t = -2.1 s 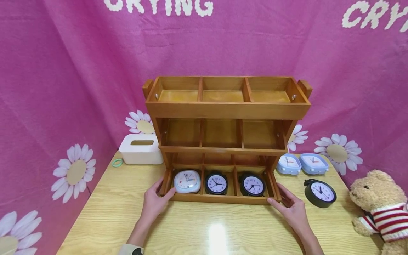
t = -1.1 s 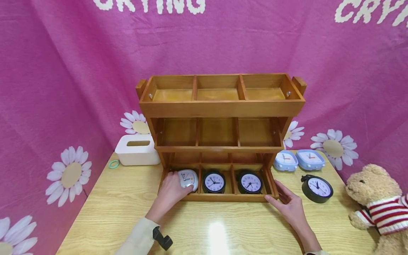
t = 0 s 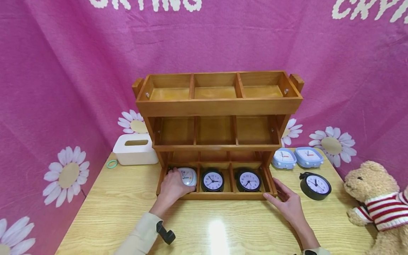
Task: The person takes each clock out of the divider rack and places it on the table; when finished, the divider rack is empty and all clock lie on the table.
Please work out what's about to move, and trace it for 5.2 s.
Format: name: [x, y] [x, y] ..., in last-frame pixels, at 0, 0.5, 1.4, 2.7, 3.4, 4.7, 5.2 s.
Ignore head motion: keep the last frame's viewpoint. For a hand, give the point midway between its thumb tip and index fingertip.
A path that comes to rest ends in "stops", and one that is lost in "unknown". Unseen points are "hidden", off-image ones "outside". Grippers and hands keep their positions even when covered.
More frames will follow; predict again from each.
pale blue square alarm clock: [185, 177] [185, 177] [180, 175] [144, 180] stops
left hand: [190, 177] [191, 179] [184, 174] [148, 179] [146, 179] [165, 173] [186, 173]

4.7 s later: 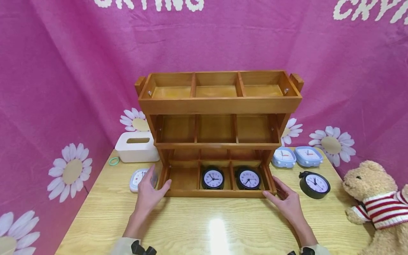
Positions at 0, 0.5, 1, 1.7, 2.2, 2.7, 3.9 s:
left hand: [166, 170] [187, 171] [214, 173] [220, 174] [222, 181] [222, 185] [221, 176]

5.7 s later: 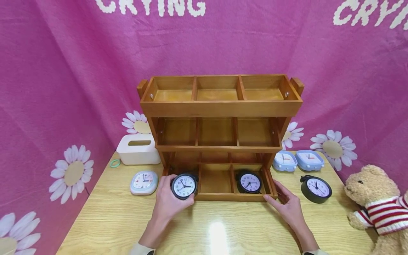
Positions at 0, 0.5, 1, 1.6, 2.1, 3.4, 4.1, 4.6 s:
black round alarm clock: [184, 186] [161, 188] [138, 185] [113, 181] [112, 183] [115, 184] stops
left hand: [189, 184] [167, 185] [143, 183] [118, 179] [117, 182] [116, 178] [136, 176] [158, 174]

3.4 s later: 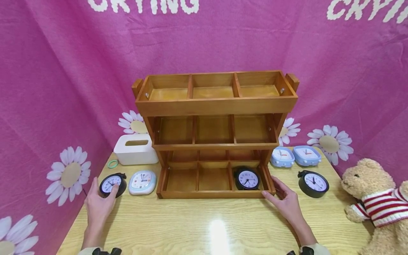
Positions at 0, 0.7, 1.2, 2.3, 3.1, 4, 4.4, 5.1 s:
left hand: [113, 178] [134, 176] [156, 174] [211, 177] [245, 178] [254, 181] [254, 176] [250, 174]

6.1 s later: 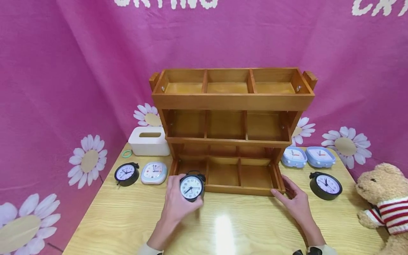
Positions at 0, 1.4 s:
black round alarm clock: [191, 187] [115, 201]
left hand: [196, 184] [122, 197]

